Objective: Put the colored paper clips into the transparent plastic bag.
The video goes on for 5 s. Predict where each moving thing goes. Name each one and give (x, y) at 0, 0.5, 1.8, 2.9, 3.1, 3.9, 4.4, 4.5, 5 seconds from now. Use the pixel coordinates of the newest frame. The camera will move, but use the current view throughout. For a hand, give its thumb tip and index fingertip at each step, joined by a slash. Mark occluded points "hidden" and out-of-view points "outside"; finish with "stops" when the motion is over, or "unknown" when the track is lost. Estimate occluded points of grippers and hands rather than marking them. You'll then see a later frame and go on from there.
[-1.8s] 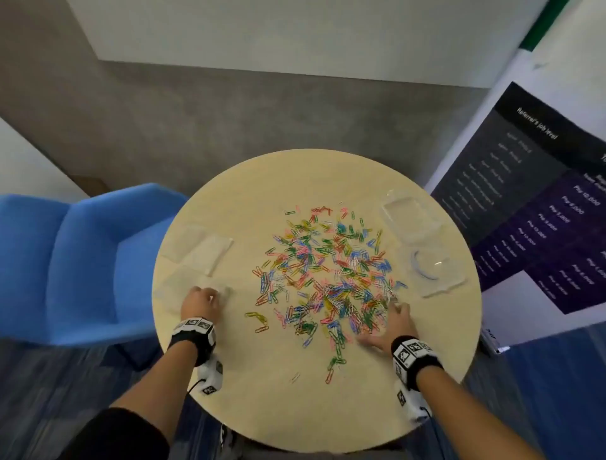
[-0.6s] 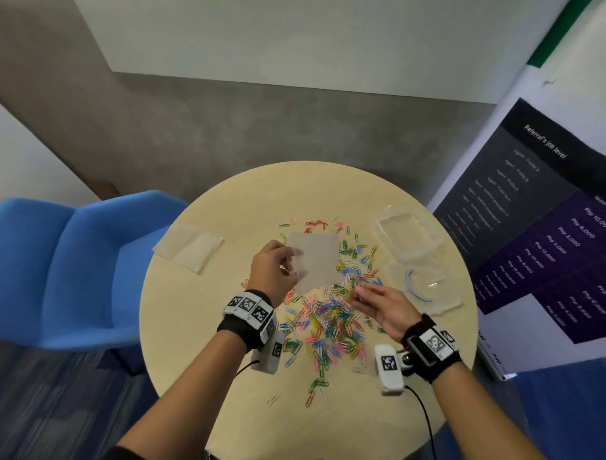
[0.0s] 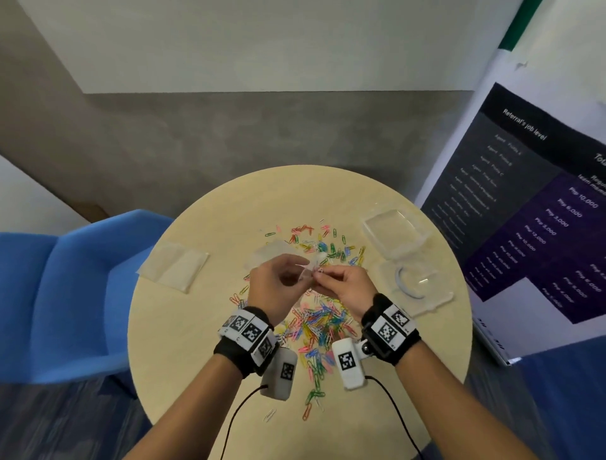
transparent plastic bag: (284, 254) (304, 291) (291, 277) (305, 285) (309, 288) (298, 293) (261, 298) (259, 297) (269, 303)
left hand: (310, 272)/(308, 265) (306, 281)/(310, 271) (275, 266)/(276, 266) (300, 273)/(301, 272) (298, 280)/(301, 278) (288, 278)/(292, 274) (255, 275)/(258, 278) (254, 277)/(257, 281) (261, 284)/(263, 286)
right hand: (317, 276)/(311, 272) (312, 275)/(310, 274) (345, 332)/(358, 305) (328, 269)/(322, 263) (312, 273)/(312, 269) (304, 290)/(301, 271) (341, 384)/(362, 322) (329, 370)/(349, 320) (324, 328)/(326, 322)

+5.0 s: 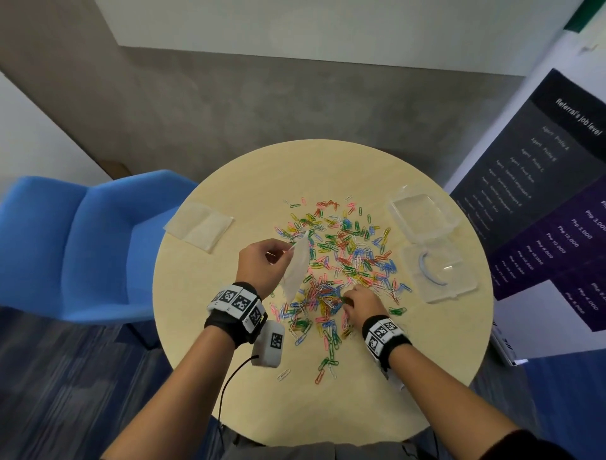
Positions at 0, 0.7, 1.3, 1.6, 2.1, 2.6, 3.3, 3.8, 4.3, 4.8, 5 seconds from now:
transparent plastic bag: (296, 267) (321, 271) (316, 266) (286, 252) (289, 276) (288, 280) (305, 284) (292, 265) (271, 263) (302, 263) (312, 265)
pile of colored paper clips: (333, 272) (335, 267) (335, 267) (335, 267) (333, 265) (330, 269) (333, 259) (333, 259) (329, 256) (337, 250) (337, 250)
left hand: (291, 248)/(292, 251) (320, 244)/(320, 246) (308, 238)/(311, 240) (278, 234)/(280, 238) (276, 257)/(277, 261) (284, 260)/(285, 265) (306, 261)/(308, 260) (282, 245)/(285, 248) (260, 245)/(264, 248) (295, 244)/(296, 248) (308, 246)/(310, 251)
right hand: (343, 301)/(345, 296) (327, 246)/(324, 242) (321, 248)/(317, 240) (332, 378)/(326, 349) (321, 321)/(323, 285) (341, 295)/(341, 291) (317, 273)/(308, 263) (305, 315)/(301, 301) (320, 304)/(310, 295) (343, 283)/(344, 278) (352, 255)/(348, 252)

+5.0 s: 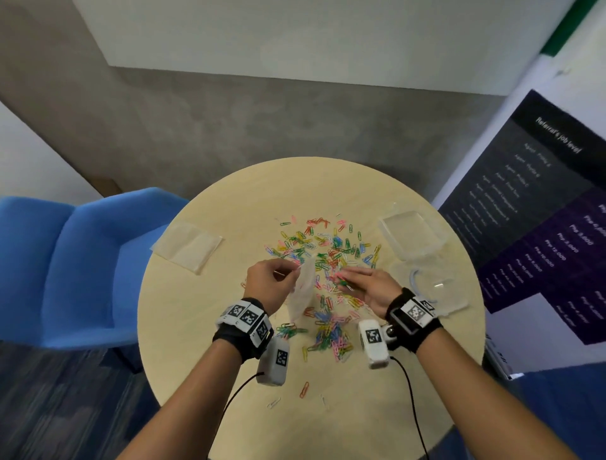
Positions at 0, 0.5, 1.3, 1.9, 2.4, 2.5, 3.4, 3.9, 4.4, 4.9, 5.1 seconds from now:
transparent plastic bag: (301, 287) (307, 298) (303, 280) (288, 291) (296, 293) (302, 296) (288, 284) (283, 286) (269, 287) (276, 294) (267, 294)
left hand: (297, 268)/(299, 273) (311, 273)/(314, 273) (295, 265)/(298, 267) (282, 269)/(283, 273) (291, 272)/(293, 276) (296, 274)/(297, 277) (272, 263)/(274, 266) (269, 265)/(270, 269) (261, 270)/(263, 272) (265, 275)/(266, 279) (258, 274)/(260, 277)
right hand: (342, 276)/(338, 272) (316, 278)/(311, 278) (333, 268)/(328, 264) (321, 323)/(318, 314) (329, 285)/(327, 279) (321, 275)/(316, 268) (317, 285)/(316, 276) (315, 342)/(326, 308) (307, 326)/(308, 322) (282, 345)/(294, 310) (291, 331)/(291, 318)

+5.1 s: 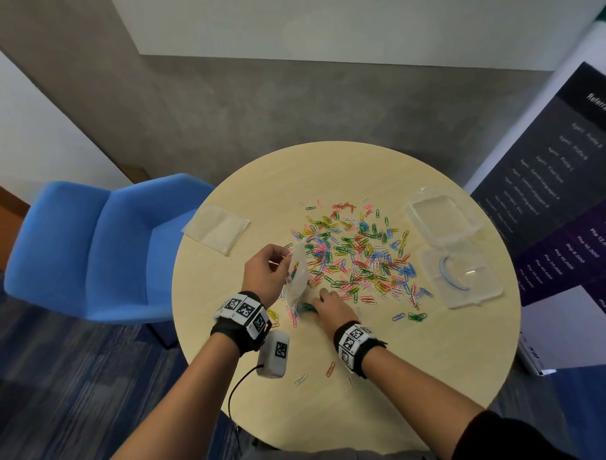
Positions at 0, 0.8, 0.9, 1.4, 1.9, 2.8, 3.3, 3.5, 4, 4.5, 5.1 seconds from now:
transparent plastic bag: (296, 274) (324, 280) (327, 280) (328, 287) (326, 283) (232, 277) (264, 271) (276, 273) (306, 283) (319, 283) (298, 269)
pile of colored paper clips: (352, 256) (351, 245) (351, 245) (351, 245) (351, 245) (339, 256) (342, 254) stops
left hand: (288, 254)/(289, 258) (320, 256)/(320, 259) (320, 256)/(322, 257) (331, 257)/(334, 257) (320, 255)/(324, 256) (215, 261)/(218, 262) (252, 256)/(253, 257) (265, 256)/(267, 258) (297, 257)/(299, 258) (310, 257)/(312, 257) (289, 250)/(291, 253)
right hand: (317, 312)/(317, 301) (339, 256)/(331, 253) (336, 260)/(331, 256) (340, 278)/(325, 268) (332, 272)/(327, 262) (283, 308)/(270, 286) (318, 293)/(315, 294) (328, 284)/(328, 281) (313, 260)/(308, 257) (315, 268)/(313, 262) (337, 404)/(334, 404)

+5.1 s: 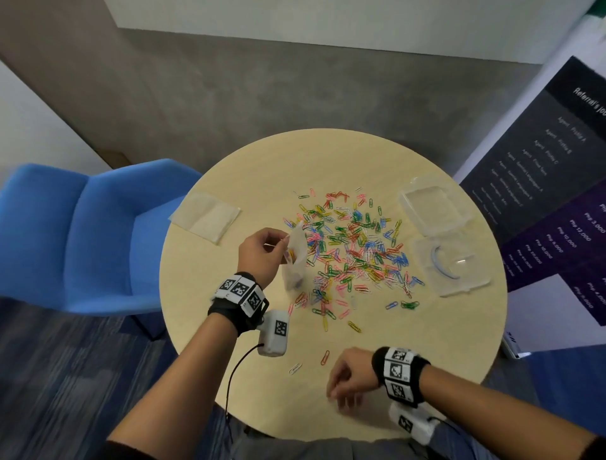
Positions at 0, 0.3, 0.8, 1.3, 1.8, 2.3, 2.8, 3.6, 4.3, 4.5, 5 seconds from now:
transparent plastic bag: (294, 258) (279, 256) (255, 261) (267, 259) (295, 260) (326, 268) (331, 254) (329, 256) (343, 267) (338, 255) (330, 252)
pile of colored paper clips: (347, 248) (347, 248) (344, 250) (344, 245) (348, 236) (348, 236) (348, 236) (348, 236) (348, 236) (348, 236) (349, 244)
left hand: (285, 239)/(287, 242) (265, 241)/(267, 242) (240, 245)/(242, 245) (252, 242)/(254, 244) (283, 242)/(285, 244) (323, 246)/(324, 248) (317, 238)/(319, 240) (317, 239)/(318, 242) (334, 240)/(335, 242) (326, 238)/(328, 240) (320, 236)/(322, 238)
right hand: (333, 392)/(330, 392) (316, 333)/(312, 324) (313, 343)/(298, 312) (338, 294)/(323, 282) (348, 259)/(345, 254) (330, 250)/(321, 248) (378, 241)/(370, 236) (379, 267)/(381, 263) (342, 254)/(337, 242) (358, 241)/(356, 233) (359, 294)/(383, 269)

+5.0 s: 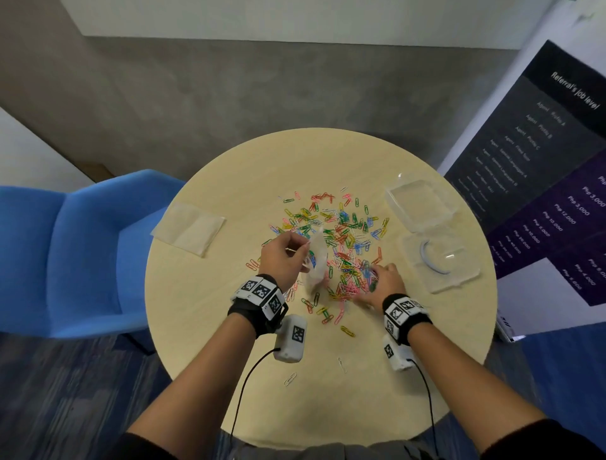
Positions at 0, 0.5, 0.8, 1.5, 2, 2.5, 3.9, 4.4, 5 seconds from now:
transparent plastic bag: (316, 260) (307, 263) (314, 259) (322, 268) (306, 258) (289, 260) (309, 256) (305, 261) (307, 272)
pile of colored paper clips: (336, 248) (333, 244) (331, 241) (331, 241) (331, 241) (327, 238) (327, 242) (334, 237) (334, 244)
left hand: (305, 244)/(307, 246) (297, 245)/(297, 249) (302, 243)/(303, 246) (315, 243)/(314, 245) (294, 239)/(296, 242) (277, 243)/(279, 246) (296, 240)/(298, 242) (292, 246)/(294, 247) (297, 251)/(298, 254)
right hand: (350, 298)/(373, 269) (353, 277)/(355, 273) (366, 266)/(367, 262) (329, 259)/(322, 241) (343, 241)/(335, 236) (341, 274)/(332, 266) (330, 237)/(328, 232) (333, 289)/(326, 277) (345, 269)/(342, 263)

